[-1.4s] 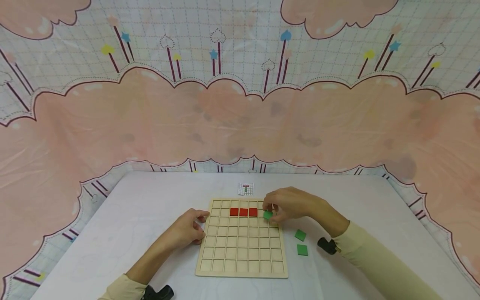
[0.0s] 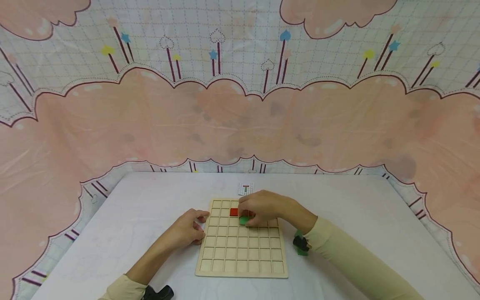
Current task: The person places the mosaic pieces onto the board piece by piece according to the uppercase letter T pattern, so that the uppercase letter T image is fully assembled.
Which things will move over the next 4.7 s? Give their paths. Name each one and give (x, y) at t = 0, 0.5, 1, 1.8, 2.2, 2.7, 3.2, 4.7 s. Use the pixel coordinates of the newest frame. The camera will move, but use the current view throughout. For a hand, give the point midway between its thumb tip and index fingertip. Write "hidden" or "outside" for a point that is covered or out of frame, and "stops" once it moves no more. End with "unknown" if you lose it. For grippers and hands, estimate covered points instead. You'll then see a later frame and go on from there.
green square mosaic tile: (299, 234) (299, 234) (299, 234) (299, 234) (299, 234) (299, 234) (300, 235) (288, 226)
right hand: (238, 222) (239, 221) (251, 219) (274, 222) (282, 227) (290, 233) (294, 236) (284, 227)

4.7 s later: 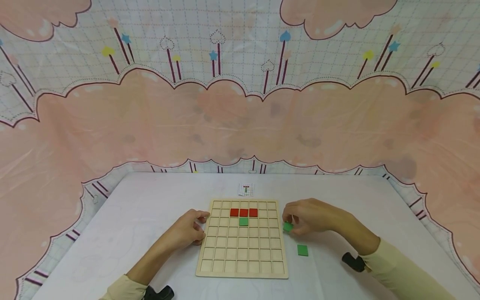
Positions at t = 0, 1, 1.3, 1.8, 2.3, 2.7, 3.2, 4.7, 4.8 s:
green square mosaic tile: (288, 227) (267, 223) (262, 223) (253, 226) (246, 229) stops
right hand: (284, 228) (262, 225) (256, 226) (247, 228) (242, 230) (239, 231) (243, 230) (280, 234) (281, 235)

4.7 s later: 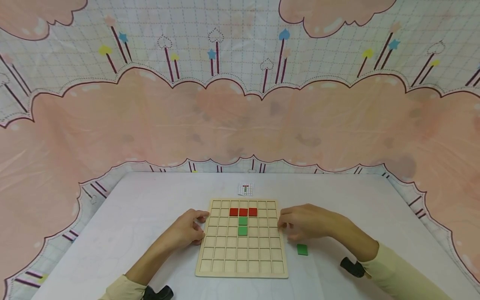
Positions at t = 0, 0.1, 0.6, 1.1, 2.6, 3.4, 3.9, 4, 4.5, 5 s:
green square mosaic tile: (302, 250) (302, 250) (302, 250) (303, 249) (297, 243) (286, 237) (274, 235) (273, 236) (262, 236) (252, 238)
right hand: (280, 233) (281, 235) (291, 243) (296, 250) (292, 244) (281, 237) (270, 236) (268, 236) (256, 236) (247, 239)

